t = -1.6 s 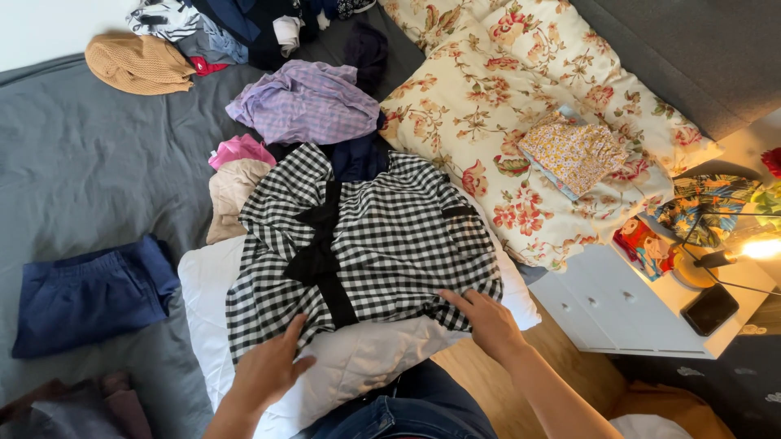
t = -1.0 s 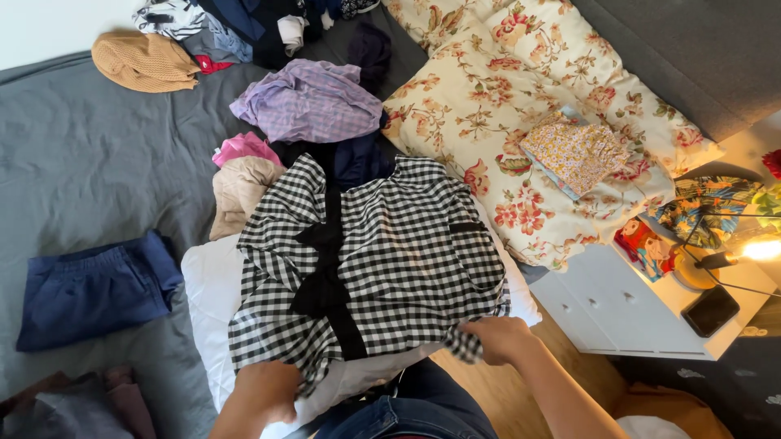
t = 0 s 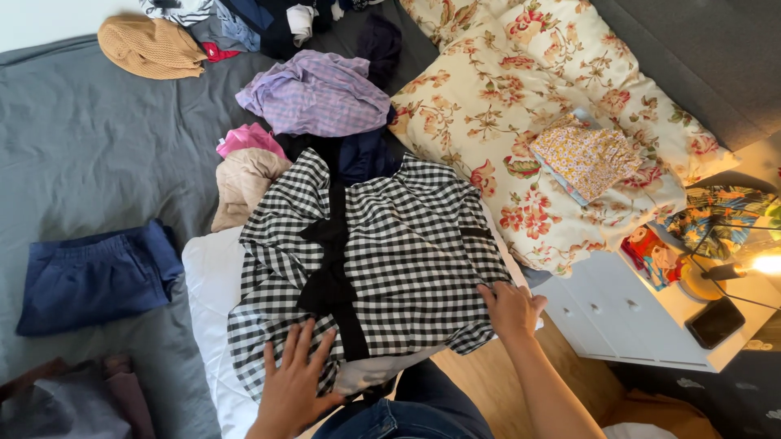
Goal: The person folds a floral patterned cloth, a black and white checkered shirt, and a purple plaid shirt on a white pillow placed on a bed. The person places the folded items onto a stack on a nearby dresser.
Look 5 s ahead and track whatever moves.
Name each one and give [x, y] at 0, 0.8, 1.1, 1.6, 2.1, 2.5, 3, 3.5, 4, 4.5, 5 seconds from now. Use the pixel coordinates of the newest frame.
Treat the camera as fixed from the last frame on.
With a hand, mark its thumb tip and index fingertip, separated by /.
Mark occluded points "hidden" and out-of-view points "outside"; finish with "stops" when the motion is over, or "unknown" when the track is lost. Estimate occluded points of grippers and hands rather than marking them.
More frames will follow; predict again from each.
black and white checkered shirt: [373, 268] [379, 282] [379, 281] [372, 279] [365, 261] [352, 251] [351, 215] [357, 229] [377, 256] [389, 270] [385, 271]
left hand: [342, 392]/[334, 323] [287, 308]/[311, 271] [262, 334]/[271, 330] [306, 267]/[302, 252] [305, 203]/[313, 179] [293, 177]/[290, 180] [272, 169]/[268, 145] [233, 241]/[207, 226] [249, 320]/[240, 326] [336, 345]/[337, 331] [258, 355]/[256, 342]
right hand: [481, 287]/[493, 297] [381, 319]/[381, 286] [387, 302]/[391, 270] [425, 236]/[432, 224] [431, 173]/[443, 166] [426, 161]/[437, 165] [407, 153]/[417, 140] [391, 202]/[393, 178] [354, 298]/[343, 278] [312, 308]/[321, 287] [304, 296]/[307, 283]

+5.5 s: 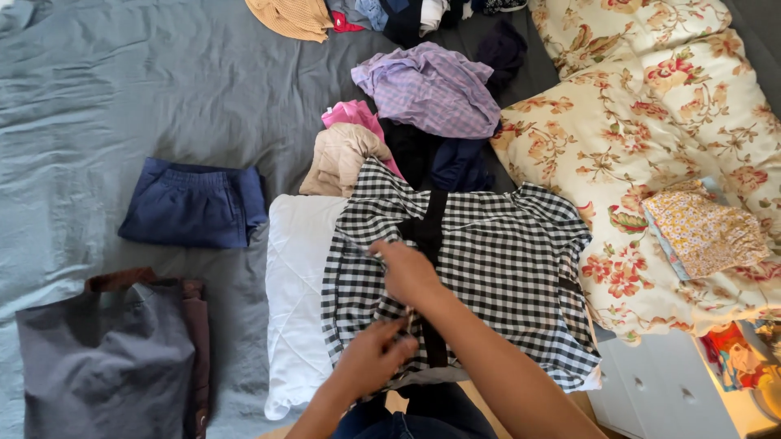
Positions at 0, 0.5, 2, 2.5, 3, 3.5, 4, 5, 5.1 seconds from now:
black and white checkered shirt: [460, 278] [456, 279] [452, 278] [451, 280] [453, 278] [466, 283] [459, 266] [449, 266] [449, 266]
left hand: [414, 348]/[405, 320] [371, 252]/[387, 275] [334, 259]/[332, 239] [351, 338]/[344, 297] [367, 383]/[395, 355] [348, 378]/[367, 368] [324, 308]/[331, 300] [358, 245]/[342, 267] [391, 226]/[376, 222]
right hand: [396, 278]/[372, 250] [401, 249]/[405, 247] [387, 341]/[379, 305] [472, 383]/[466, 334] [504, 384]/[500, 332] [587, 396]/[578, 355] [599, 345]/[580, 323] [579, 342]/[574, 356] [549, 289]/[549, 288]

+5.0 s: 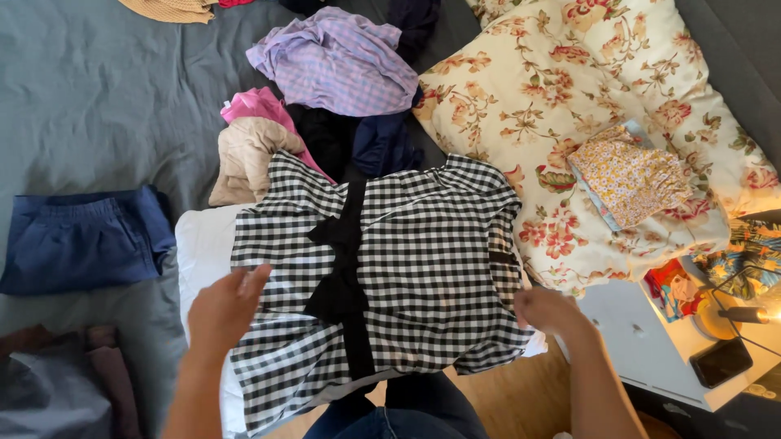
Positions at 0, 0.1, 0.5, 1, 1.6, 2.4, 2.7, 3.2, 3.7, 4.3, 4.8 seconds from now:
black and white checkered shirt: [378, 271] [378, 271] [378, 271] [367, 265] [363, 260] [360, 256] [356, 255] [362, 265] [363, 264] [367, 262] [367, 274]
left hand: [266, 271]/[257, 295] [291, 249]/[280, 242] [275, 249]/[256, 240] [250, 190]/[237, 190] [246, 178]/[240, 191] [268, 172]/[267, 156] [284, 204]/[279, 201] [252, 180]/[215, 191] [251, 209]/[256, 204] [264, 212]/[240, 221] [223, 214]/[220, 207]
right hand: [524, 316]/[520, 331] [486, 270]/[488, 267] [447, 251]/[455, 237] [334, 214]/[332, 195] [314, 226]/[308, 205] [318, 227]/[314, 207] [348, 202]/[348, 183] [492, 194]/[510, 189] [493, 202]/[506, 209] [495, 206]/[505, 217] [531, 182]/[531, 188]

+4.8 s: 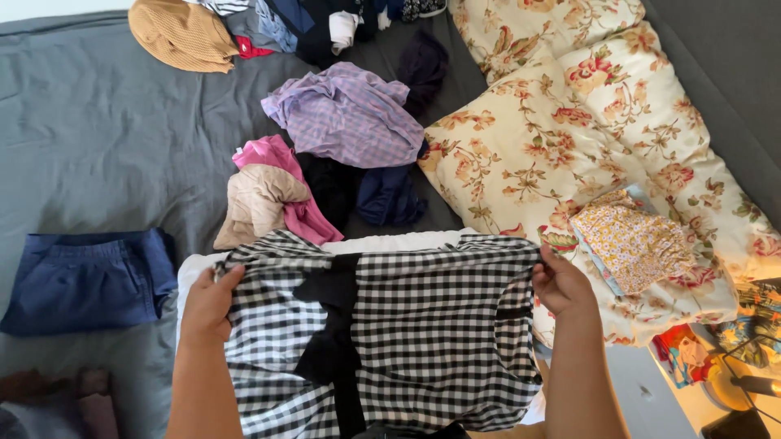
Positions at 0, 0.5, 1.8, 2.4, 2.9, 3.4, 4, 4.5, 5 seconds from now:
black and white checkered shirt: [378, 335] [398, 195] [378, 303] [373, 297] [374, 299] [377, 308] [379, 319] [374, 319] [353, 282]
left hand: [241, 269]/[238, 261] [107, 211]/[107, 196] [298, 333]/[318, 300] [260, 321]/[252, 309] [310, 399]/[343, 352] [288, 403]/[328, 370] [317, 388]/[306, 350] [330, 358]/[306, 327] [289, 242]/[307, 206]
right hand: [545, 248]/[546, 254] [712, 184]/[723, 177] [488, 302]/[506, 277] [492, 280]/[504, 267] [521, 318]/[519, 316] [540, 341]/[542, 339] [531, 340]/[538, 332] [443, 339]/[449, 311] [449, 205]/[454, 195]

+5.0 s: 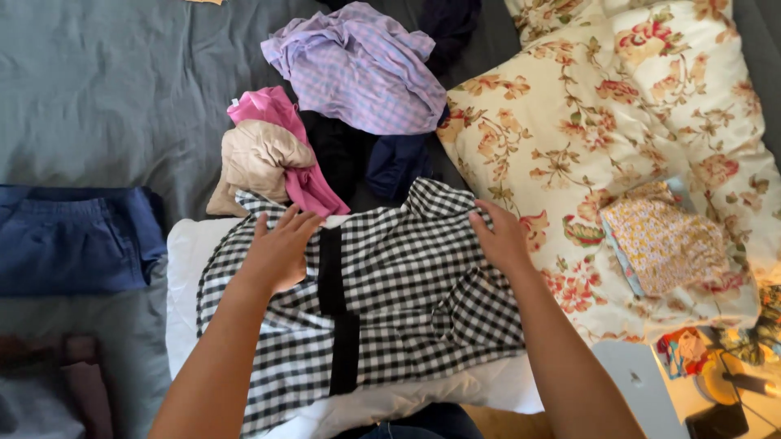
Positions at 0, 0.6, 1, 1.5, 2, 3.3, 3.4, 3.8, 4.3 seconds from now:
black and white checkered shirt: [364, 299] [362, 313] [368, 306] [375, 358] [378, 380] [375, 359] [376, 359] [378, 352] [391, 386]
left hand: [294, 253]/[316, 213] [267, 235]/[290, 229] [236, 270]/[242, 259] [253, 407]/[276, 383] outside/[285, 411] [431, 349]/[417, 304] [422, 342]/[407, 298] [312, 350]/[288, 313] [267, 429]/[291, 394]
right hand: [474, 216]/[479, 203] [437, 210]/[452, 201] [497, 224]/[495, 210] [519, 322]/[514, 308] [536, 343]/[525, 323] [481, 260]/[498, 241] [453, 288]/[464, 257] [430, 316]/[438, 272] [389, 388]/[393, 337]

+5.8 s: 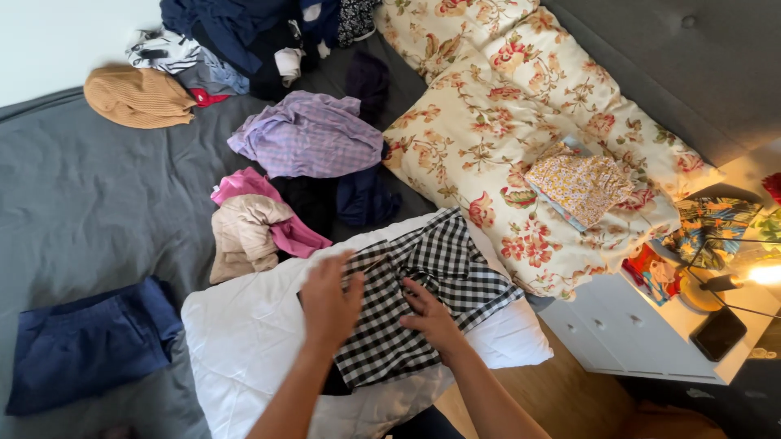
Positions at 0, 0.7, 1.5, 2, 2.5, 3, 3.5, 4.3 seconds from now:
black and white checkered shirt: [409, 296] [403, 293] [405, 282] [405, 284] [385, 326] [388, 315] [387, 315] [398, 313]
left hand: [361, 274]/[350, 251] [365, 254]/[357, 266] [311, 232]/[328, 221] [327, 256]/[372, 245] [329, 305]/[340, 311] [350, 306]/[337, 296] [347, 298]/[339, 303] [451, 326]/[417, 297]
right hand: [403, 318]/[405, 280] [402, 351]/[406, 361] [389, 375]/[388, 341] [382, 367]/[395, 324] [434, 397]/[426, 380] [441, 337]/[436, 334] [436, 325]/[441, 325] [442, 338]/[439, 325]

